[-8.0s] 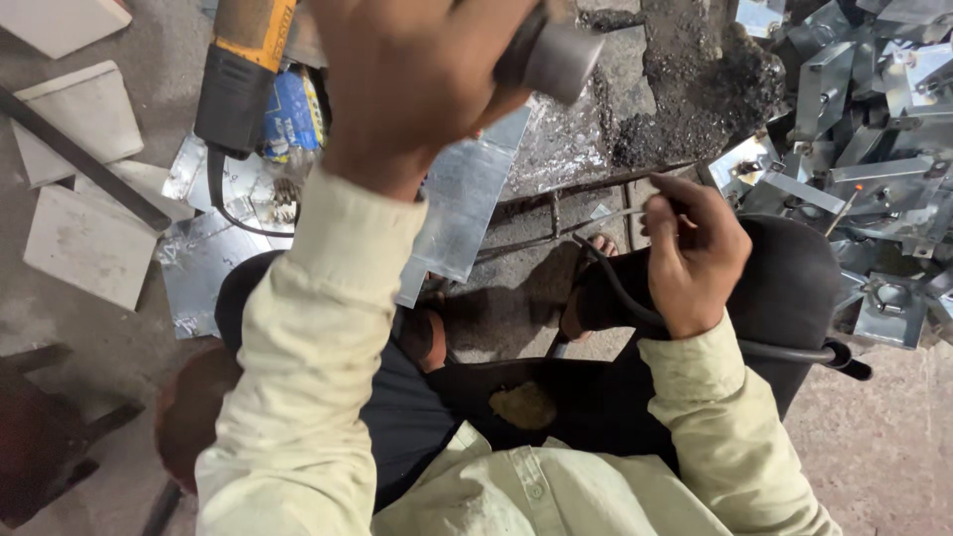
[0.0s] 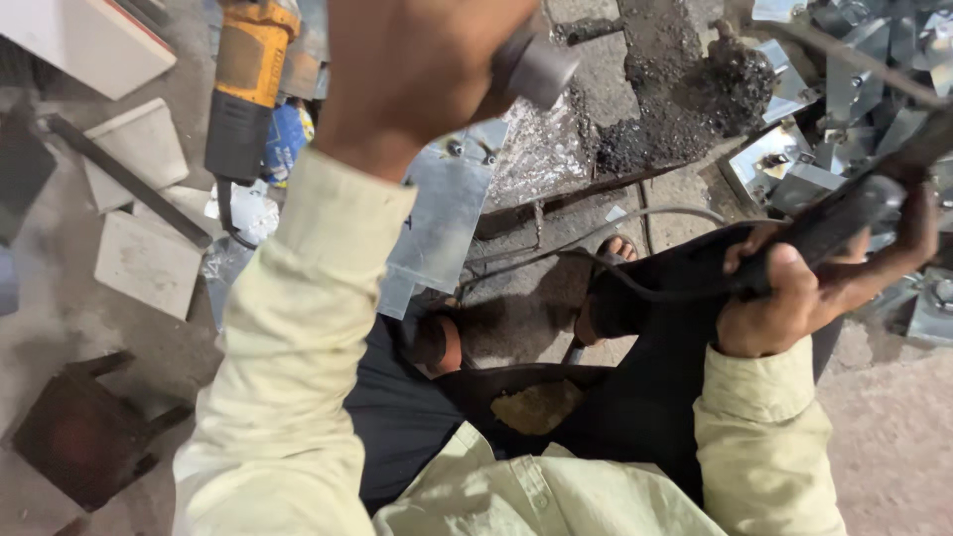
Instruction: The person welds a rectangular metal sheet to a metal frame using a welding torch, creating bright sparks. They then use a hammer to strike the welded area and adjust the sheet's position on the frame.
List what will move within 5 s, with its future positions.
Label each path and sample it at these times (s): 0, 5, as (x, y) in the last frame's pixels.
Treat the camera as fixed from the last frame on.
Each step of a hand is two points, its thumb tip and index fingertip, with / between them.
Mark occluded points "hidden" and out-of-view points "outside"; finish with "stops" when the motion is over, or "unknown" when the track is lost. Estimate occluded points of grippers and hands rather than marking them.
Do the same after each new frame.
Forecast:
black welding electrode holder: (834, 223) (589, 237)
right hand: (806, 243)/(919, 191) (562, 285)/(623, 201)

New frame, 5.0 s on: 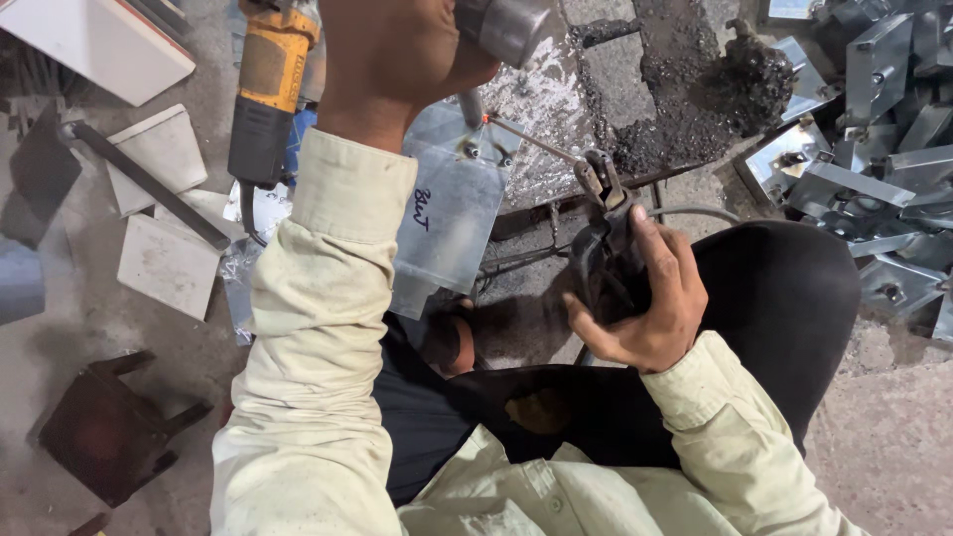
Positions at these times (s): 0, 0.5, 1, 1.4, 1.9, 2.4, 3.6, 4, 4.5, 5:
ball-peen hammer with steel handle: hidden hidden hidden (431, 113) (364, 154) (519, 194) (547, 51) (558, 11) (587, 25) (569, 20)
black welding electrode holder: (610, 246) (728, 225) (873, 342) (873, 358) stops
right hand: (577, 293)/(642, 211) (702, 270)/(761, 201) (911, 347)/(871, 333) outside (610, 278)/(623, 243) (543, 189)/(533, 157) (551, 89)/(547, 63) (533, 55)/(535, 44) (563, 80)/(572, 57) (554, 86)/(559, 78)

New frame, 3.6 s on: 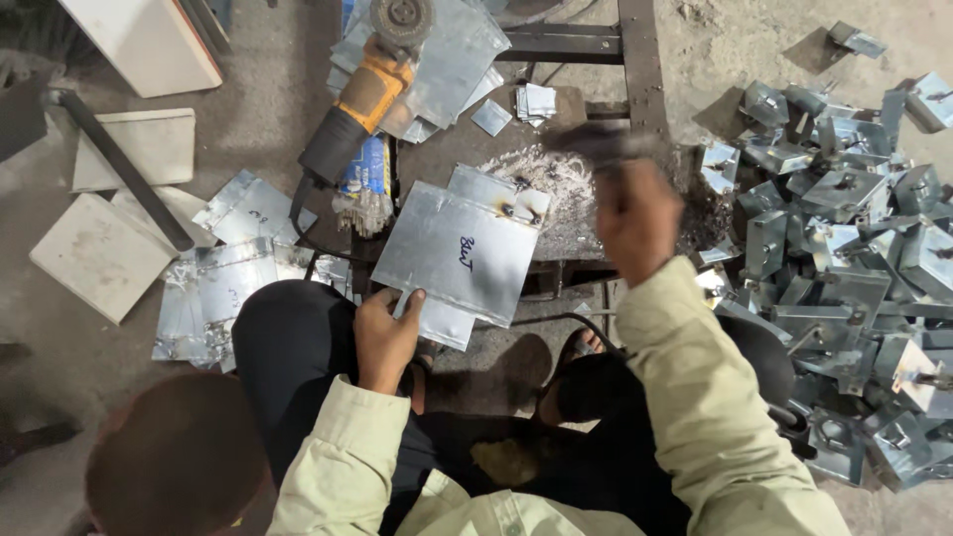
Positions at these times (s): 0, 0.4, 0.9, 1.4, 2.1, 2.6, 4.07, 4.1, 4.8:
ball-peen hammer with steel handle: (610, 152) (638, 126) (649, 141) (642, 134) (594, 202) (636, 168) (559, 212) (560, 213) (600, 139)
notched metal sheet with blue lettering: (462, 253) (457, 252) (460, 244) (464, 244) (465, 250) (512, 222) (460, 253) stops
left hand: (420, 292)/(411, 296) (420, 292)/(414, 297) (421, 289)/(413, 294) (427, 286)/(420, 289) (436, 288)/(425, 295) (452, 202)/(459, 195) (419, 240)/(385, 223) (418, 243)/(383, 218) (447, 341)/(478, 288)
right hand: (608, 176)/(606, 160) (615, 146)/(612, 142) (625, 169)/(631, 159) (624, 169)/(620, 168) (589, 211)/(601, 197) (625, 170)/(639, 173) (563, 227)/(573, 202) (563, 227)/(573, 199) (591, 174)/(620, 154)

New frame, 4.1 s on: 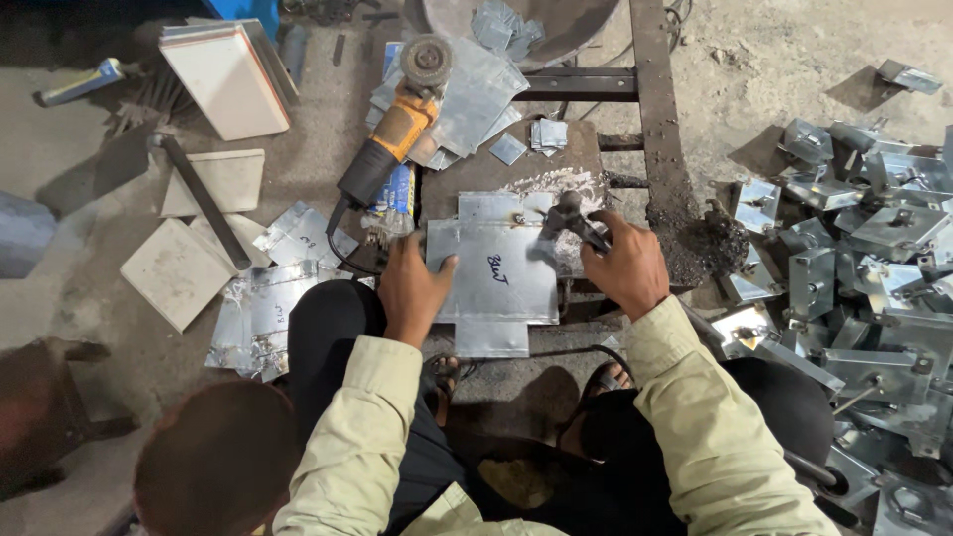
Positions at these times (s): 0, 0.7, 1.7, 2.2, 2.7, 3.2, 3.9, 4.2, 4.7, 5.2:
ball-peen hammer with steel handle: (585, 229) (613, 152) (608, 205) (622, 198) (635, 191) (589, 169) (630, 187) (607, 180) (636, 183) (666, 186)
notched metal sheet with blue lettering: (493, 271) (496, 274) (493, 260) (529, 222) (524, 217) (497, 240) (490, 233) (486, 229) (518, 221) (523, 257)
left hand: (455, 259)/(425, 238) (479, 350)/(508, 300) (479, 331)/(505, 293) (536, 306)/(538, 271) (527, 298)/(524, 267) (522, 314)/(495, 246) (507, 340)/(485, 262) (503, 320)/(479, 252) (526, 301)/(526, 286) (505, 330)/(491, 307)
right hand: (588, 242)/(596, 217) (607, 184)/(631, 163) (606, 229)/(614, 211) unknown

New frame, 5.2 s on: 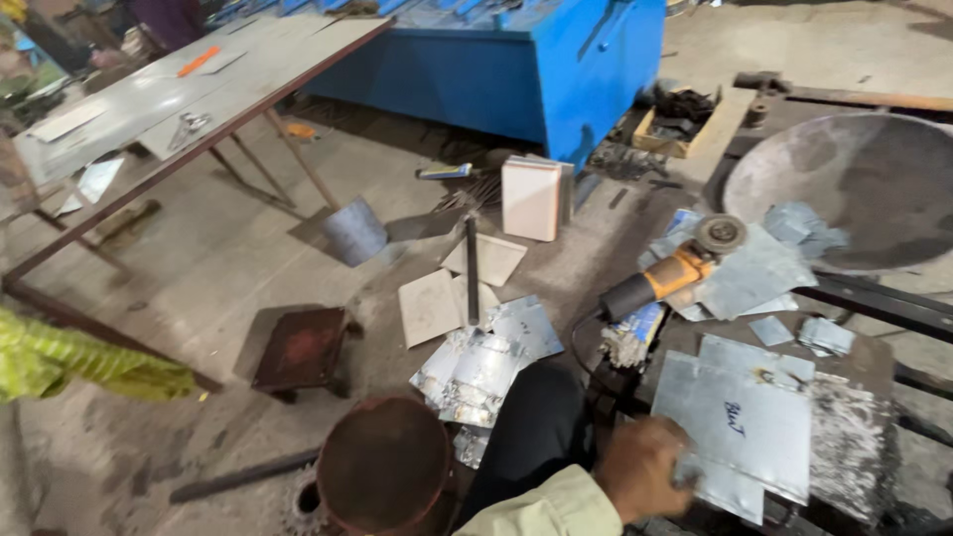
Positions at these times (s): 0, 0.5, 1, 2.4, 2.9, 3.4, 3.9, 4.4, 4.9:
ball-peen hammer with steel handle: outside outside outside (659, 369) (657, 351) (652, 348) (648, 332) (662, 338) (816, 385)
notched metal sheet with blue lettering: (733, 420) (694, 400) (655, 393) (699, 398) stops
small square metal piece: (771, 331) (771, 331) (771, 331) (771, 331) (767, 319) (765, 331) (808, 442) (808, 430) (801, 426)
left hand: (692, 482)/(685, 450) (636, 416)/(622, 413) (596, 421)/(598, 422) (652, 336)/(637, 319) (655, 311)/(638, 297) (655, 306)/(635, 297) (647, 292)/(622, 287) (657, 309)/(633, 299) (752, 455)/(777, 370)
right hand: (945, 412)/outside outside outside (842, 407)/(857, 389) (777, 348)/(803, 335) (777, 342)/(795, 332) (827, 450)/(841, 442) (770, 440)/(815, 407) (809, 449)/(839, 436)

